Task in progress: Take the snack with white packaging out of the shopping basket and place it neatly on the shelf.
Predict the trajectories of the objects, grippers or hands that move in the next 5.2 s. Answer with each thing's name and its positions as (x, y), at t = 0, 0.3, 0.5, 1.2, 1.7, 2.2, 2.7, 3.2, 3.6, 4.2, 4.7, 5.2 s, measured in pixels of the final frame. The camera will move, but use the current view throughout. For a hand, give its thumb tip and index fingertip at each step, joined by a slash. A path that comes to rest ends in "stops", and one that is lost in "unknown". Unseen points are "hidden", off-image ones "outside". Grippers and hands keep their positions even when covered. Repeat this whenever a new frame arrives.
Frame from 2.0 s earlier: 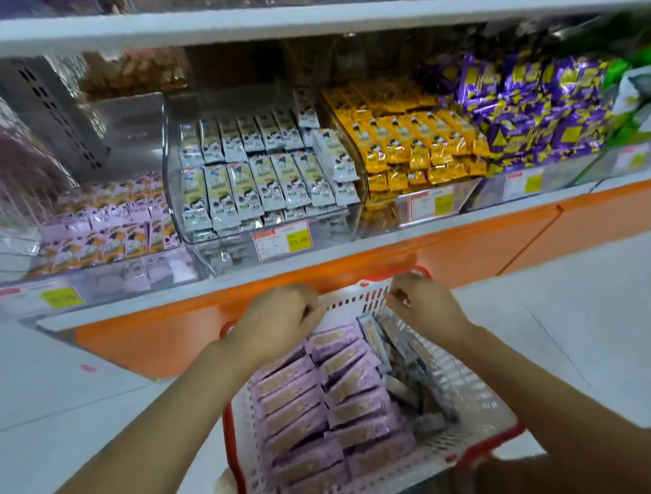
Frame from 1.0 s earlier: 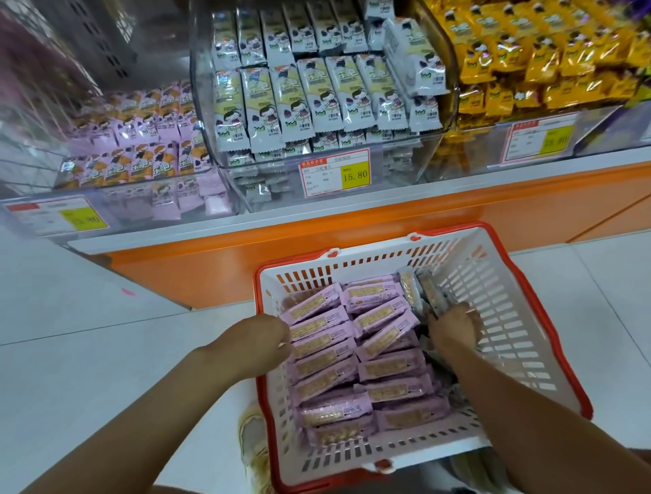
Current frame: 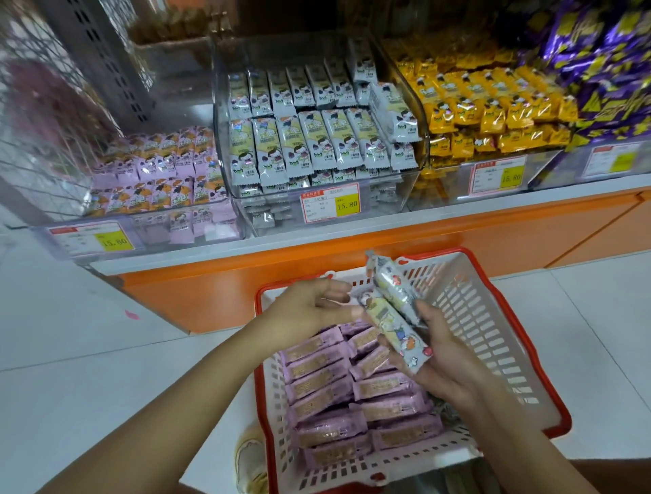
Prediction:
white snack packet: (395, 331) (372, 299) (356, 276) (339, 268) (351, 260) (309, 177) (289, 134) (306, 55) (306, 55) (307, 54) (316, 59) (325, 64)
white snack packet: (395, 287) (387, 262) (401, 248) (360, 241) (373, 226) (364, 151) (317, 115) (331, 35) hidden hidden hidden (349, 60)
left hand: (358, 311)/(355, 289) (360, 277)/(365, 269) (347, 253)/(360, 240) (327, 225)/(337, 225) (345, 244)/(346, 252) (324, 190)/(326, 190) (311, 139)/(316, 146) (233, 130)/(225, 109) (247, 149)/(240, 127) (245, 147)/(243, 129) (256, 165)/(264, 175) (298, 355)/(287, 352)
right hand: (409, 301)/(376, 310) (400, 265)/(361, 274) (386, 265)/(377, 245) (372, 224)/(340, 248) (380, 243)/(372, 227) (386, 162)/(380, 137) (306, 176)/(329, 98) (304, 55)/(328, 44) (307, 52)/(334, 39) (309, 79)/(301, 41) (298, 75)/(310, 81) (423, 347)/(428, 335)

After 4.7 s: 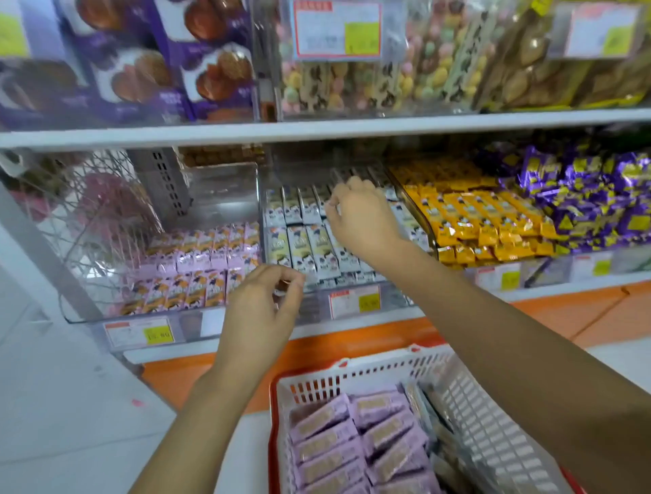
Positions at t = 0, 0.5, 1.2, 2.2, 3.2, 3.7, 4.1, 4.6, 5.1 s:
white snack packet: hidden hidden hidden (386, 438) (335, 387) (357, 381) (340, 351) (309, 239) hidden
white snack packet: hidden hidden hidden (415, 472) (417, 375) (387, 394) (369, 346) (328, 230) hidden
left hand: (298, 274)/(303, 281) (318, 458)/(306, 453) (304, 453)/(300, 444) (394, 399)/(400, 380) (344, 358)/(354, 365) (366, 375)/(371, 364) (370, 358)/(362, 346) (292, 241)/(314, 236) (278, 265)/(265, 239)
right hand: (329, 199)/(337, 201) (444, 447)/(447, 432) (456, 481)/(455, 465) (390, 433)/(396, 442) (447, 389)/(414, 357) (366, 344)/(397, 379) (358, 304)/(368, 316) (311, 267)/(335, 240) (307, 187)/(311, 178)

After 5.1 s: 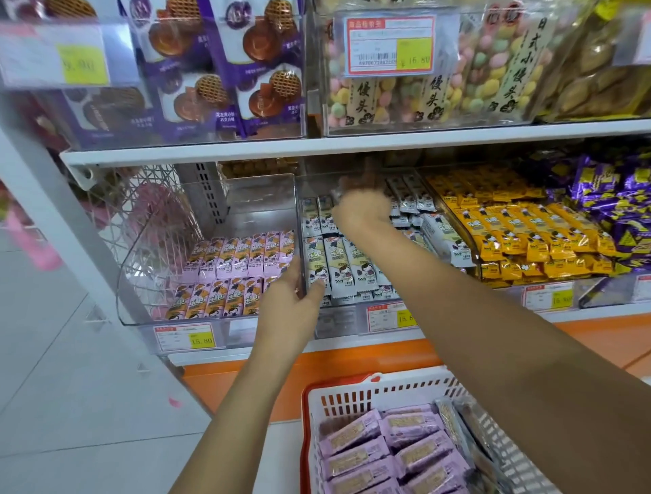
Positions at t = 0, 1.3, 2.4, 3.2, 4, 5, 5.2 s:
white snack packet: hidden hidden hidden (498, 478) (419, 418) (353, 344) (334, 330)
white snack packet: hidden hidden hidden hidden (389, 395) (386, 335) (408, 312)
left hand: (317, 276)/(304, 250) (378, 470)/(363, 476) (350, 489)/outside (373, 493)/outside (439, 435)/(401, 406) (371, 356)/(378, 329) (343, 343)/(346, 337)
right hand: (343, 198)/(347, 190) outside (484, 492)/(488, 471) (487, 486)/(508, 467) (433, 423)/(416, 402) (372, 348)/(384, 312) (407, 333)/(406, 304)

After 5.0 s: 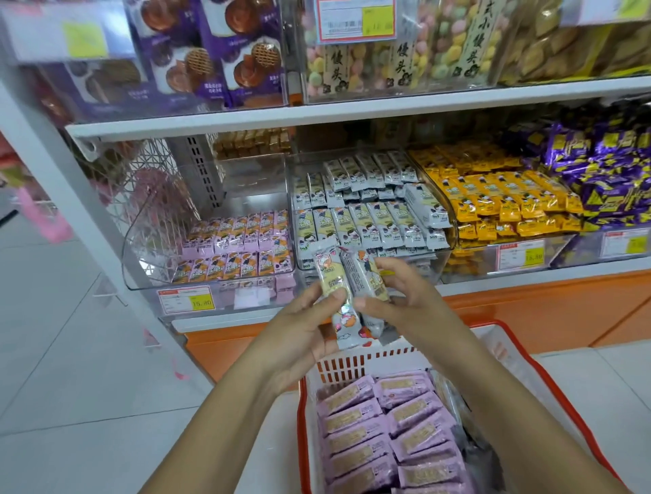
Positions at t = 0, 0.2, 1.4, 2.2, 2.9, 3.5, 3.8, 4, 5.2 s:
white snack packet: (337, 293) (320, 282) (337, 182) (302, 175) stops
white snack packet: (367, 285) (387, 264) (348, 173) (331, 176) (319, 178) stops
white snack packet: hidden hidden hidden hidden hidden (443, 391) (448, 394) (448, 394) (374, 340)
white snack packet: hidden hidden hidden hidden hidden (461, 389) (462, 394) (465, 396) (439, 365)
left hand: (351, 298)/(360, 280) (326, 288)/(331, 288) (294, 242)/(293, 236) (303, 263)/(299, 237) (363, 436)/(349, 433) (342, 428)/(328, 439) (341, 430)/(328, 437) (343, 435)/(332, 441) (364, 325)/(381, 326)
right hand: (354, 294)/(364, 264) (383, 279)/(384, 256) (338, 182)/(344, 162) (308, 166)/(312, 175) (492, 431)/(495, 427) (448, 410)/(470, 411) (446, 418)/(473, 418) (449, 415)/(468, 418) (439, 352)/(416, 350)

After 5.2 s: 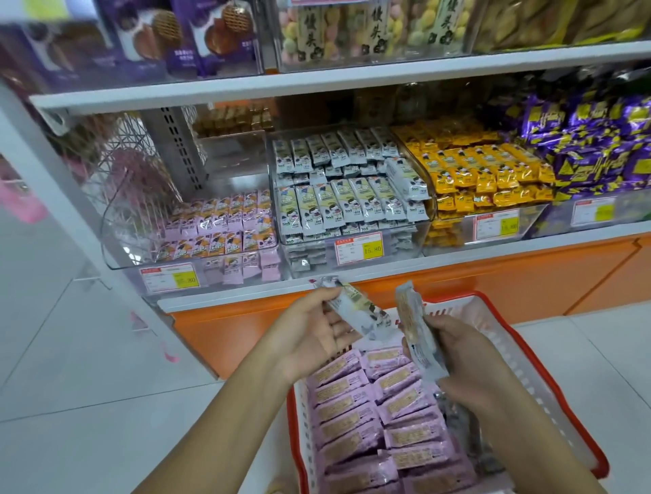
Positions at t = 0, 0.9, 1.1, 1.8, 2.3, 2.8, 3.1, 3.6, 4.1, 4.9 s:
white snack packet: (356, 308) (358, 292) (351, 258) (355, 174) (375, 184) stops
white snack packet: (419, 331) (382, 276) (374, 257) (387, 207) (393, 180) stops
white snack packet: hidden hidden hidden hidden hidden hidden hidden hidden (462, 403) (361, 310)
white snack packet: hidden hidden hidden hidden hidden hidden hidden hidden (473, 393) (439, 311)
left hand: (345, 293)/(362, 294) (367, 289)/(370, 288) (358, 269)/(368, 260) (308, 249)/(291, 212) (334, 287)/(343, 284) (336, 419)/(325, 419) (330, 417)/(323, 423) (335, 416)/(324, 423) (378, 394)/(378, 401) (363, 302)/(375, 304)
right hand: (418, 317)/(396, 317) (375, 293)/(382, 252) (352, 283)/(375, 221) (347, 182)/(362, 154) (384, 218)/(394, 237) (483, 434)/(476, 420) (482, 446)/(477, 438) (487, 448)/(477, 438) (490, 419)/(479, 383) (439, 289)/(410, 300)

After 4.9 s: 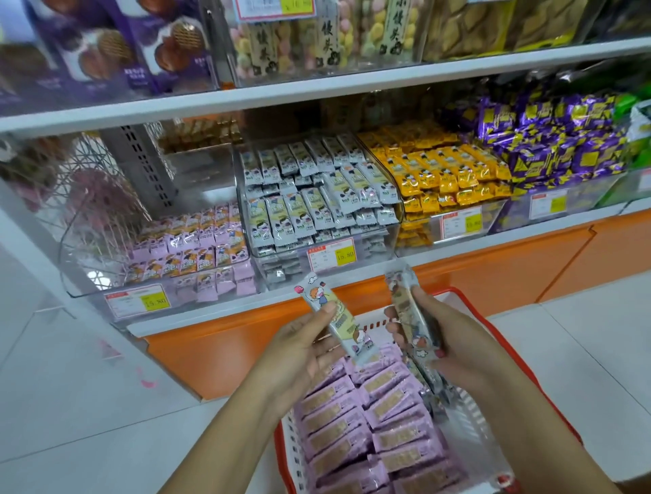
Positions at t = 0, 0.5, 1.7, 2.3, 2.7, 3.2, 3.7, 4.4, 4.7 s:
white snack packet: (336, 317) (347, 324) (270, 225) (291, 192) (301, 198) stops
white snack packet: (412, 311) (410, 316) (292, 217) (309, 181) (322, 194) stops
bunch of white snack packets: (424, 364) (424, 364) (424, 364) (424, 364) (424, 364) (424, 364) (417, 358) (381, 328) (341, 343)
left hand: (336, 309)/(349, 309) (346, 310)/(357, 317) (275, 224)/(290, 226) (263, 233)/(250, 225) (303, 297)/(299, 324) (325, 384)/(317, 367) (315, 385)/(303, 391) (373, 334)/(374, 347) (341, 324)/(350, 323)
right hand: (410, 289)/(384, 303) (396, 313)/(384, 307) (277, 248)/(288, 210) (301, 216)/(310, 200) (375, 269)/(391, 287) (428, 397)/(431, 369) (428, 382)/(429, 366) (376, 357)/(378, 313) (352, 395)/(337, 315)

